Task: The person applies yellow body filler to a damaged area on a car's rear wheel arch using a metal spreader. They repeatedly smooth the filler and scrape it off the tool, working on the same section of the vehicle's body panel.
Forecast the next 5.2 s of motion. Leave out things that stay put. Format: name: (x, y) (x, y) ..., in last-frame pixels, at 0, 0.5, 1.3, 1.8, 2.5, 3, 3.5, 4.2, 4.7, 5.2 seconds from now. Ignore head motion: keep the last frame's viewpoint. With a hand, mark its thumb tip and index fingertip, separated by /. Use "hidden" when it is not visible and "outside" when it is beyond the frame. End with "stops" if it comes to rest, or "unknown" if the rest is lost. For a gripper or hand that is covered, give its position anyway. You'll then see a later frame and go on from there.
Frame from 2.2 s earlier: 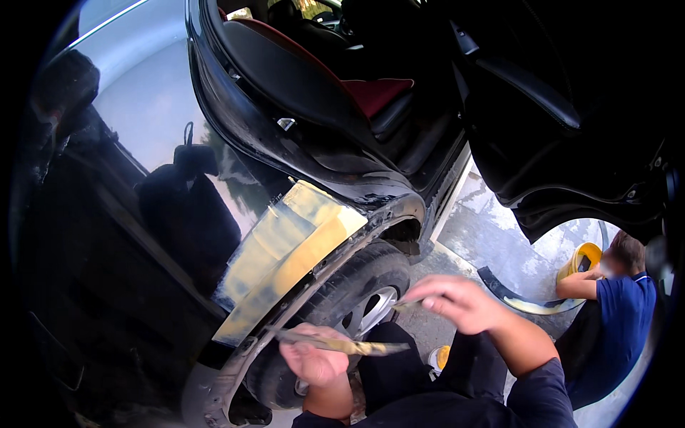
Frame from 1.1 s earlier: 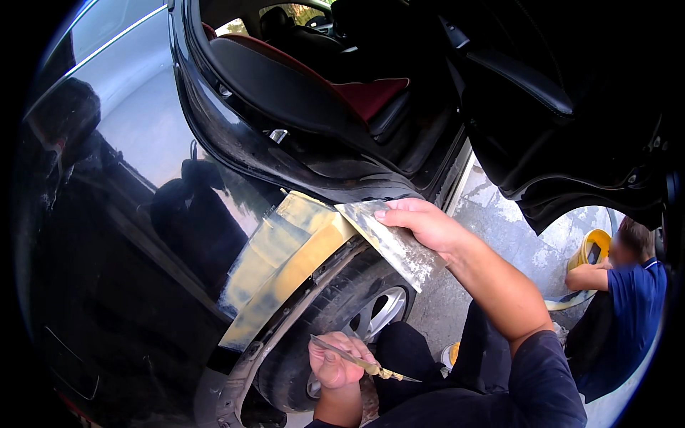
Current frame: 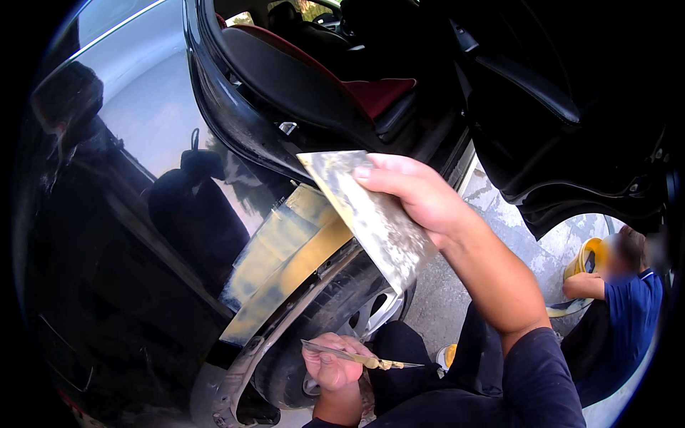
wide metal filler spreader: (369, 218) (417, 332) (446, 288) (358, 279) (319, 307) (310, 298) (289, 331) (423, 332) (424, 342) (407, 332)
metal scraper with filler blob: (362, 358) (353, 348) (394, 335) (386, 351) (377, 362) (368, 362) (372, 358) (382, 338) (368, 339) (386, 336)
left hand: (322, 360)/(331, 348) (328, 355)/(331, 342) (363, 327)/(375, 322) (360, 342)/(363, 327) (348, 346)/(352, 335) (347, 356)/(351, 345) (355, 350)/(358, 339) (364, 341)/(370, 333) (344, 350)/(337, 326) (383, 360)/(385, 340)
right hand: (361, 173)/(346, 185) (433, 335)/(415, 327) (448, 276)/(443, 273) (388, 273)/(326, 194) (349, 298)/(289, 220) (339, 289)/(292, 194) (321, 322)/(256, 234) (438, 338)/(434, 322) (445, 327)/(442, 333) (425, 314)/(427, 324)

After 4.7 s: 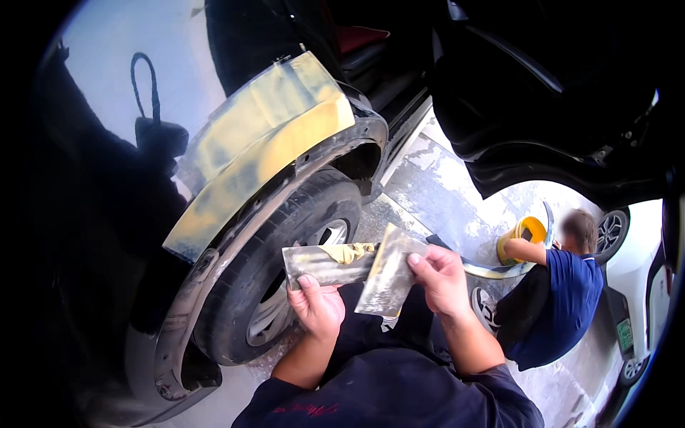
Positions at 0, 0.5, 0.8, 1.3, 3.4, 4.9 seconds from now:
wide metal filler spreader: (391, 272) (380, 254) (391, 236) (390, 228) (419, 271) (401, 254)
metal scraper with filler blob: (330, 265) (349, 264) (346, 271) (349, 238) (385, 272) (348, 255)
left hand: (302, 279)/(293, 251) (347, 292)/(347, 269) (314, 265)/(325, 252) (320, 249)/(338, 234) (357, 245)/(377, 237) (346, 271)/(342, 264)
right hand: (413, 255)/(409, 262) (402, 233)/(401, 245) (411, 235)/(407, 232) (406, 259)/(406, 234) (429, 242)/(410, 244) (409, 254)/(409, 253)

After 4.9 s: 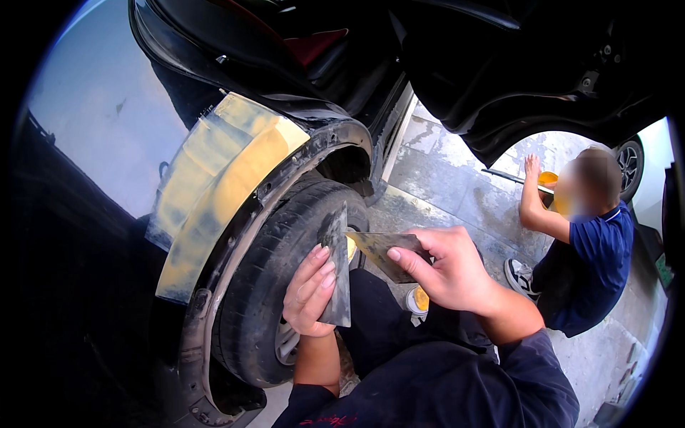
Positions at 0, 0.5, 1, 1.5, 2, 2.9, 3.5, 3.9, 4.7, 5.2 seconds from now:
wide metal filler spreader: (390, 256) (396, 253) (399, 187) (329, 149) (324, 138) (315, 136) (336, 156) (320, 138) (311, 120) (315, 123)
metal scraper with filler blob: (337, 267) (346, 260) (316, 279) (319, 283) (323, 291) stops
left hand: (340, 282)/(332, 277) (349, 276)/(349, 268) (285, 298)/(284, 279) (283, 286)/(297, 278) (279, 291)/(302, 285) (284, 292)/(306, 286) (283, 291)/(303, 286) (282, 292)/(301, 286) (287, 292)/(305, 286) (290, 291)/(308, 285)
right hand: (397, 254)/(399, 253) (401, 245)/(394, 243) (404, 184)/(394, 168) (336, 183)/(304, 157) (310, 178)/(289, 160) (303, 176)/(282, 163) (327, 191)/(306, 180) (307, 176)/(286, 164) (297, 163)/(271, 150) (309, 164)/(279, 150)

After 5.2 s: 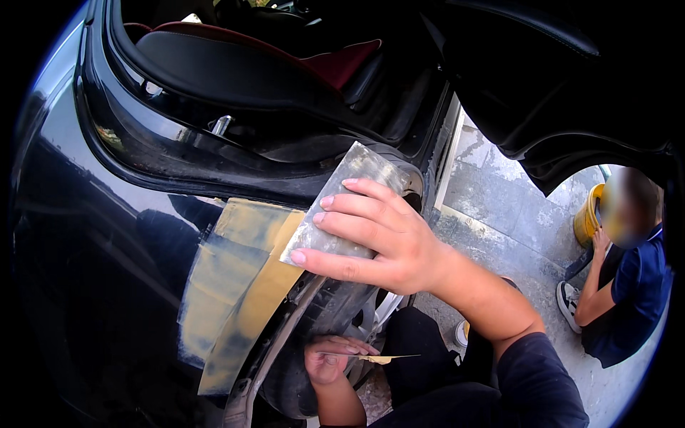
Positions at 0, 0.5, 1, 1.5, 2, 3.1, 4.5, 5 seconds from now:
wide metal filler spreader: (347, 208) (348, 199) (350, 206) (356, 215) (334, 207) (363, 222) (333, 209) (324, 222)
metal scraper with filler blob: (369, 356) (369, 356) (369, 356) (370, 356) (370, 356) (370, 357) (350, 351) (349, 350)
left hand: (331, 359)/(351, 350) (332, 357)/(350, 351) (332, 358)/(350, 350) (332, 360)/(350, 349) (334, 359)/(352, 350) (333, 359)/(353, 351) (312, 364)/(317, 350) (314, 360)/(316, 348)
right hand: (344, 258)/(305, 252) (340, 250)/(304, 247) (344, 253)/(309, 246) (352, 261)/(313, 254) (334, 264)/(293, 253) (354, 270)/(332, 272) (394, 241)/(367, 211) (371, 252)/(344, 225)

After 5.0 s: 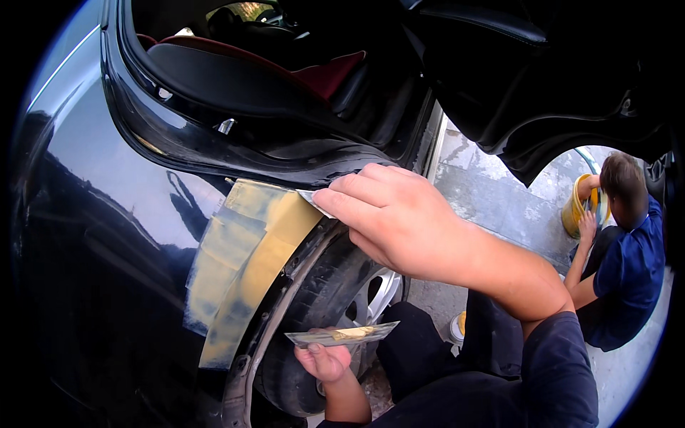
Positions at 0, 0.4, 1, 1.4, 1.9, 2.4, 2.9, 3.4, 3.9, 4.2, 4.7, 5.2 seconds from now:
wide metal filler spreader: (315, 201) (340, 210) (387, 319) (430, 323) (369, 199) (347, 207) (344, 216) (325, 218) (325, 241) (386, 318) (434, 337) (320, 209)
metal scraper with filler blob: (344, 335) (342, 334) (340, 327) (384, 329) (352, 343) (353, 348) (355, 349) (352, 351) (352, 351) (348, 336) (397, 326) (359, 348)
left hand: (310, 346)/(312, 333) (310, 345)/(311, 332) (313, 334)/(316, 319) (345, 319)/(360, 314) (314, 341)/(323, 330) (317, 349)/(321, 337) (318, 348)/(321, 335) (317, 349)/(321, 335) (319, 350)/(324, 338) (313, 344)/(318, 330) (357, 303)/(372, 296) (317, 339)/(330, 335)
right hand: (356, 228)/(331, 201) (374, 233)/(351, 210) (429, 320)/(401, 313) (421, 308)/(398, 305) (397, 213)/(388, 193) (373, 229)/(351, 196) (368, 234)/(347, 213) (339, 243)/(311, 224) (340, 264)/(318, 251) (410, 324)/(393, 315) (429, 313)/(412, 315) (353, 231)/(335, 198)

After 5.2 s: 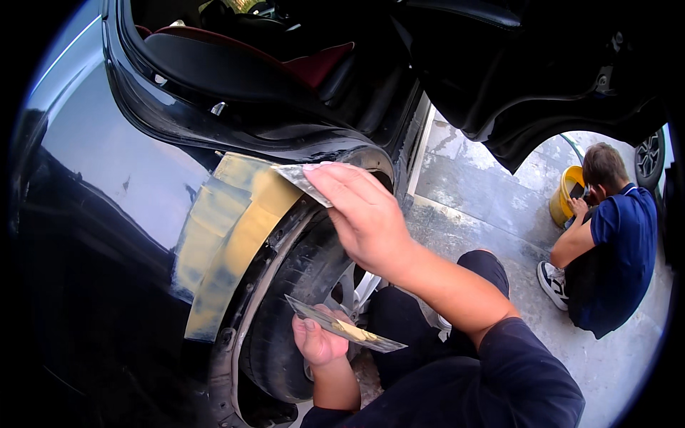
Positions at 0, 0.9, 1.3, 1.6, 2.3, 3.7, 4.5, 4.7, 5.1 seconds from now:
wide metal filler spreader: (304, 182) (394, 290) (401, 288) (393, 294) (435, 261) (407, 305) (404, 301) (399, 293) (402, 294)
metal scraper with filler blob: (345, 326) (322, 299) (340, 297) (348, 297) (336, 294) (355, 298) (358, 284) (358, 281) (365, 276)
left hand: (303, 318)/(316, 313) (291, 320)/(287, 296) (321, 330)/(319, 307) (338, 333)/(332, 307) (315, 315)/(314, 292) (343, 325)/(338, 300) (356, 305)/(349, 286) (355, 304)/(348, 285) (367, 292)/(360, 279)
right hand: (336, 204)/(317, 170) (419, 293)/(403, 284) (409, 284)/(399, 274) (401, 297)/(393, 282) (440, 269)/(427, 256) (416, 303)/(412, 292) (410, 290)/(404, 284) (406, 283)/(401, 277) (412, 281)/(405, 277)

